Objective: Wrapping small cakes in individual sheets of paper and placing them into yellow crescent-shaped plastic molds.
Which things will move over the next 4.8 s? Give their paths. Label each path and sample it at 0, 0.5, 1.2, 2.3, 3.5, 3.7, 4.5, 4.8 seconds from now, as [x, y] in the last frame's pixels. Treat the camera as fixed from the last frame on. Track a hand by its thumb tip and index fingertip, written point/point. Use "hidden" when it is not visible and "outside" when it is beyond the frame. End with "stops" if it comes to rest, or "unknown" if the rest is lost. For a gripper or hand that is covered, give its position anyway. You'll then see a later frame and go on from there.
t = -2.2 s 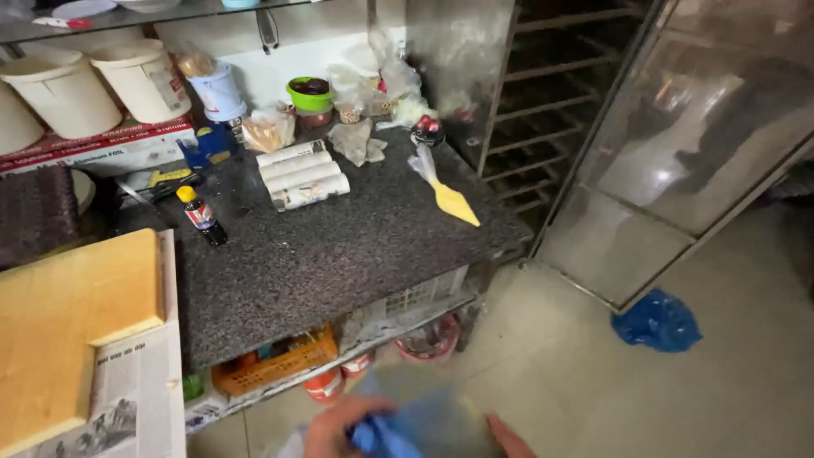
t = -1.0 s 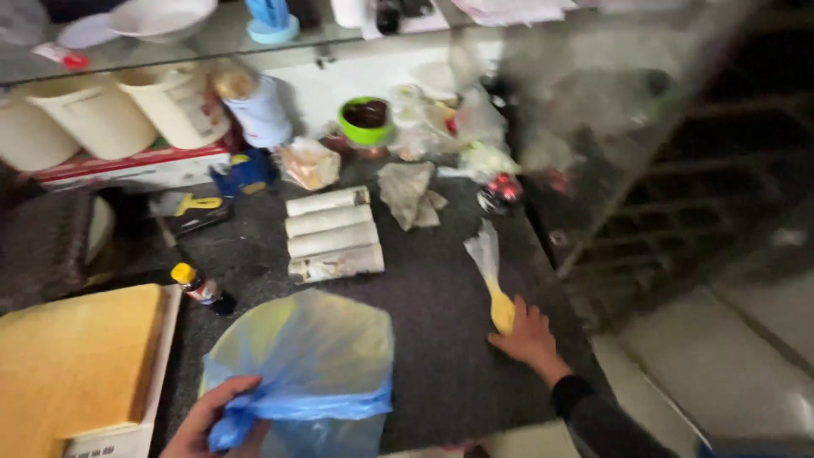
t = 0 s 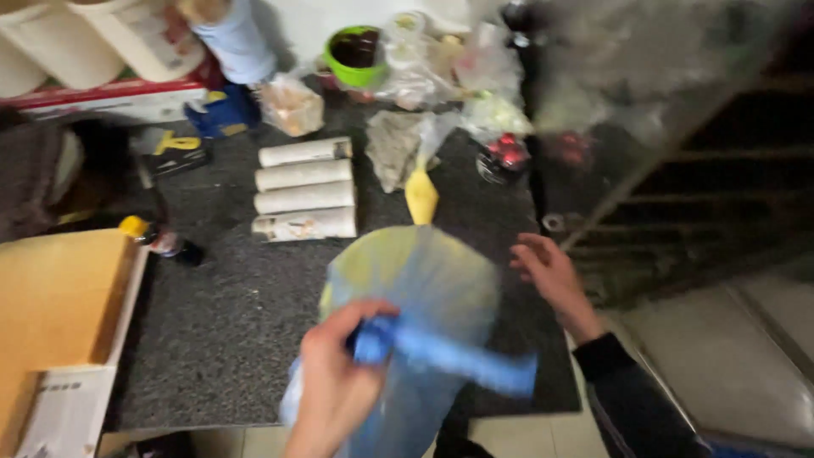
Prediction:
blue plastic bag of molds: [401, 331] [504, 347] [505, 352] [507, 348] [512, 341] [520, 344] [503, 339] [510, 338]
left hand: [381, 345]/[396, 313] [507, 321]/[494, 292] [485, 309]/[498, 301] [518, 329]/[503, 318] [587, 420]/[616, 413] [553, 341]/[554, 315] [445, 310]/[440, 276] [474, 257]/[467, 202]
right hand: [520, 247]/[519, 237] [570, 315]/[572, 293] [494, 336]/[521, 322] [532, 295]/[518, 282] [527, 305]/[537, 315] [548, 294]/[541, 288] [496, 318]/[508, 283] [512, 393]/[542, 399]

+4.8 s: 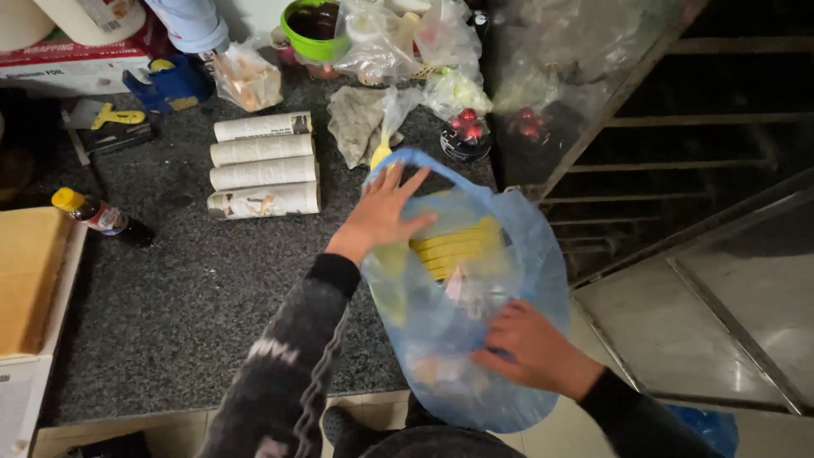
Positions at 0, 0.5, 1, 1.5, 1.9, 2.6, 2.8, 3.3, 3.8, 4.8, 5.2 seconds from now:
blue plastic bag of molds: [468, 295] [468, 303] [445, 281] [425, 254] stops
small dark bottle with yellow cap: [106, 219] [106, 219] [106, 219] [110, 220] [117, 163] [104, 158] stops
stack of yellow crescent molds: hidden [387, 272] [387, 272] [402, 275] [407, 267] [360, 267] [256, 283] [184, 264] [179, 257] [185, 252] [184, 251]
yellow crescent mold: hidden hidden hidden hidden hidden hidden hidden hidden [164, 254] [102, 244] [102, 244]
left hand: [434, 225]/[427, 171] [392, 297]/[390, 277] [365, 271]/[361, 237] [143, 221]/[98, 221] [148, 172]/[123, 174] [255, 255]/[305, 260] [235, 272]/[258, 262] [211, 288]/[210, 292] [166, 275]/[169, 279] [190, 272]/[195, 281] [172, 259]/[174, 267]
right hand: [472, 354]/[500, 359] [440, 262]/[437, 229] [414, 222]/[410, 181] [413, 259]/[438, 246] [417, 271]/[432, 282] [381, 257]/[391, 231] [279, 297]/[286, 264] [174, 282]/[218, 234] [158, 260]/[206, 235] [166, 252]/[220, 229] [163, 243]/[216, 225]

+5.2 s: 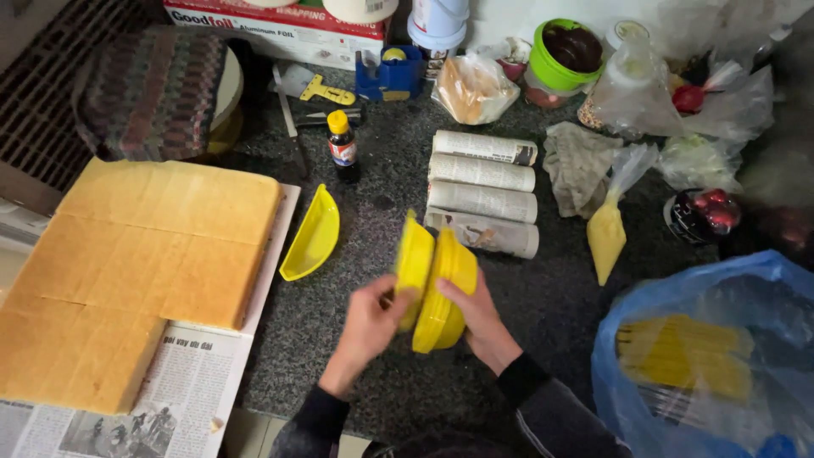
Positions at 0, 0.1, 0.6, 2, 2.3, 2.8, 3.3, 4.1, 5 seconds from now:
stack of yellow crescent molds: [446, 293] [450, 292] [443, 303] [414, 347] [432, 348] [601, 381] [681, 376] [641, 373] [641, 373]
yellow crescent mold: [413, 265] [377, 232] [362, 226] stops
yellow crescent mold: hidden hidden hidden hidden [405, 337] [325, 340] stops
left hand: [416, 290]/[411, 297] [393, 271]/[389, 273] [404, 265]/[398, 254] [408, 372]/[409, 374] [420, 372]/[418, 382] [363, 375]/[354, 358] [540, 366]/[534, 369] [496, 170]/[514, 146] [494, 165]/[521, 120]
right hand: [428, 279]/[451, 259] [432, 276]/[455, 260] [438, 288]/[446, 269] [398, 351]/[407, 312] [420, 348]/[429, 306] [627, 362]/[593, 339] [714, 375]/[713, 364] [562, 264]/[547, 253] [566, 280]/[558, 272]

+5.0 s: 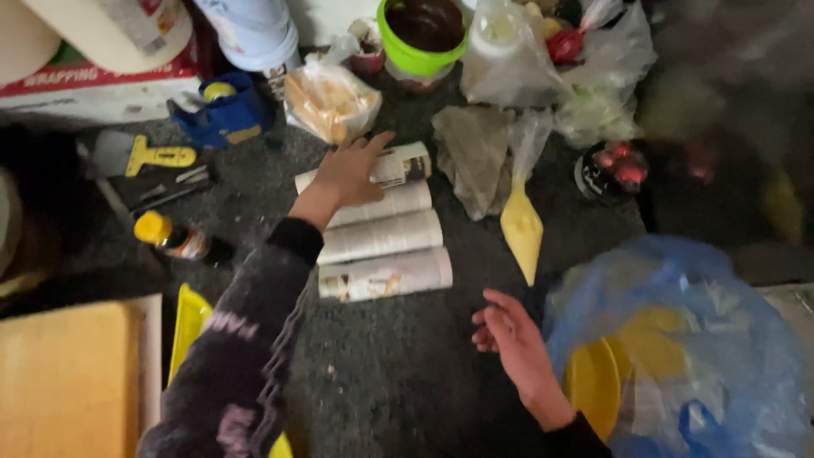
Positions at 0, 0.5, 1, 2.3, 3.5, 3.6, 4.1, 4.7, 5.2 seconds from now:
newspaper wrapping sheet: [369, 169] [393, 335] [396, 347] [398, 349] [406, 394] [407, 397] [408, 390] stops
left hand: [379, 196]/[392, 133] [407, 359]/[427, 341] [382, 358]/[398, 337] [411, 370]/[402, 359] outside outside outside outside outside
right hand: [491, 310]/[484, 293] [483, 351]/[473, 334] [417, 417]/[410, 382] [402, 419]/[407, 405] [486, 395]/[479, 384] [476, 402]/[469, 395] [404, 425]/[398, 397] [384, 423]/[383, 413] [392, 418]/[380, 389]

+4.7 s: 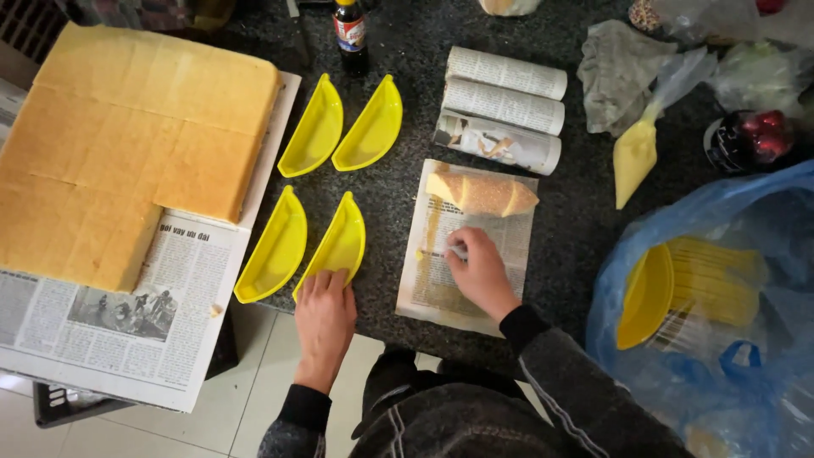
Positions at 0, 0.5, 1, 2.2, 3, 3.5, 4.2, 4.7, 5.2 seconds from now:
yellow crescent mold: [334, 247] [338, 247] [342, 243] [486, 278] [470, 275] [474, 275] [550, 298] [550, 298] [503, 303]
small rolled cake: [482, 193] [482, 193] [482, 193] [482, 193] [498, 193] [501, 169] [520, 255] [508, 277] [482, 278]
left hand: [349, 287]/[346, 275] [349, 287]/[349, 277] [352, 286]/[356, 280] [470, 299]/[469, 297] [484, 219]/[508, 182] [500, 198]/[520, 128] [519, 290]/[534, 210] [492, 311]/[505, 242] [469, 300]/[460, 239]
right hand: [442, 257]/[445, 248] [454, 252]/[451, 228] [454, 245]/[458, 240] [538, 281]/[551, 267] [504, 253]/[505, 245] [512, 245]/[502, 239] [618, 218]/[602, 203] [554, 263]/[548, 228] [506, 300]/[503, 255]

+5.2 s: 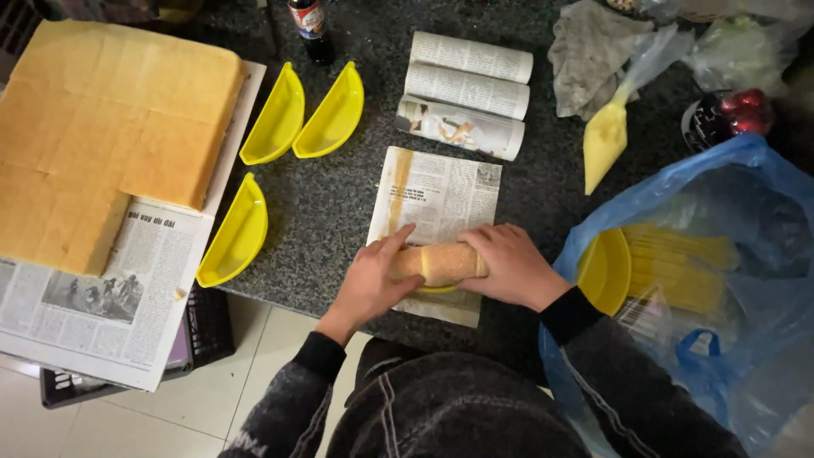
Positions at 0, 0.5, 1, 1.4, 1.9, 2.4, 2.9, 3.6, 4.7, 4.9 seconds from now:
yellow crescent mold: [435, 285] [431, 278] [432, 281] [435, 281] [435, 269] [433, 271] [442, 270] [429, 280] [224, 292] [143, 296]
small rolled cake: [435, 263] [435, 262] [433, 264] [433, 264] [431, 262] [422, 266] [432, 266] [429, 273] [249, 283] [177, 291]
left hand: [421, 285]/[413, 224] [391, 273]/[389, 259] [415, 282]/[393, 223] [404, 290]/[404, 226] [468, 277]/[476, 249] [482, 272]/[491, 260] [466, 269]/[461, 254] [388, 282]/[384, 260] [269, 323]/[224, 256] [214, 324]/[141, 267]
right hand: [457, 285]/[458, 241] [457, 286]/[458, 242] [454, 284]/[456, 245] [451, 288]/[463, 223] [487, 249]/[484, 250] [488, 252]/[484, 254] [487, 252]/[481, 245] [461, 290]/[462, 252] [332, 227]/[339, 216] [262, 235]/[287, 227]

